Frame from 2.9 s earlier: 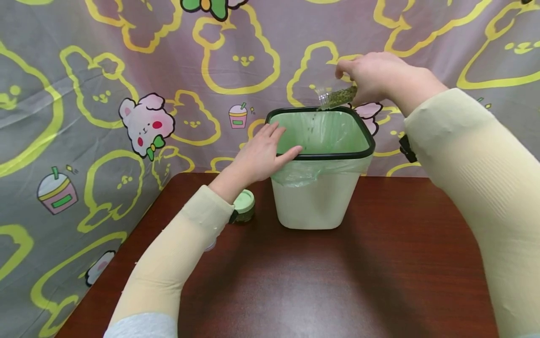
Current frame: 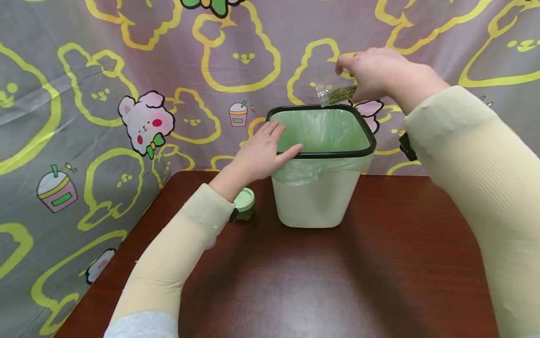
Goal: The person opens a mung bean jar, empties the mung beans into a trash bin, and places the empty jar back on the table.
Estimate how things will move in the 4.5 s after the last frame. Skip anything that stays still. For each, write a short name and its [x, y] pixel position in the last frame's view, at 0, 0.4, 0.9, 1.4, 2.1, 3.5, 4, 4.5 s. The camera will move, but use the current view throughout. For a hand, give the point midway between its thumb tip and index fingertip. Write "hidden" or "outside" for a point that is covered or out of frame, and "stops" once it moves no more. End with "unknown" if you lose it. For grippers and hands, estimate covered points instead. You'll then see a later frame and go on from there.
right hand: [345, 85] [344, 87] [349, 85] [350, 87] [352, 89] [356, 90] [356, 75] [356, 78]

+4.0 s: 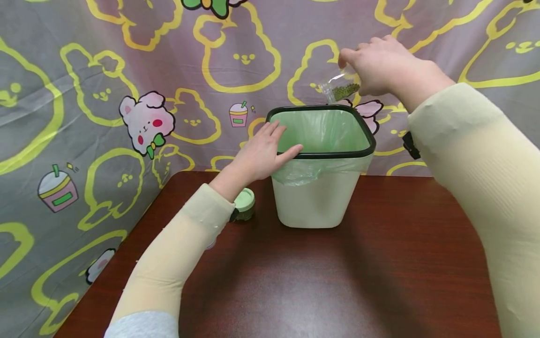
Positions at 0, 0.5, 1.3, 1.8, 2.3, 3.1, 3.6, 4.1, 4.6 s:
clear plastic mung bean jar: [341, 85] [341, 90] [341, 93] [341, 94] [341, 87] [341, 94] stops
right hand: [355, 76] [356, 79] [354, 87] [354, 86] [356, 76] [350, 91] [352, 88] stops

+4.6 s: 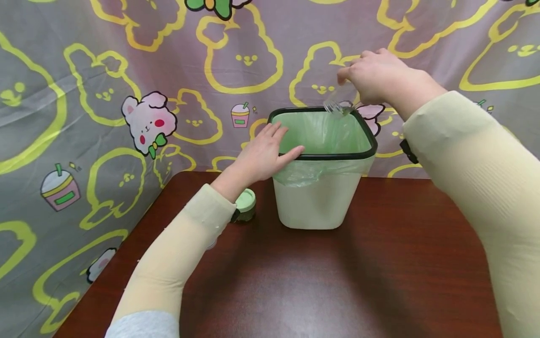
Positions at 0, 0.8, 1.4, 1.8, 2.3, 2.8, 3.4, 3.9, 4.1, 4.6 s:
clear plastic mung bean jar: [341, 98] [341, 97] [342, 99] [342, 98] [342, 98] [340, 96] [344, 94] [358, 84] [362, 88] [380, 86]
right hand: [354, 87] [351, 82] [353, 86] [353, 86] [354, 86] [354, 84] [355, 90] [366, 89] [369, 92] [384, 93]

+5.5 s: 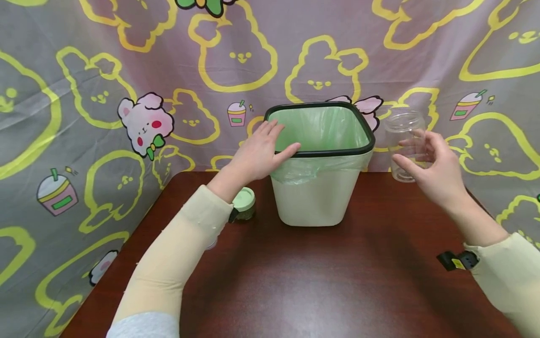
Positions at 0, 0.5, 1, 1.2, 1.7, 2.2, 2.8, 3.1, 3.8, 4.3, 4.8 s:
clear plastic mung bean jar: [408, 146] [410, 174] [403, 190] [401, 195] [396, 204] [394, 207] stops
right hand: [402, 145] [406, 173] [402, 190] [400, 195] [395, 203] [394, 208] [394, 207] [396, 203] [401, 180] [389, 181] [382, 185]

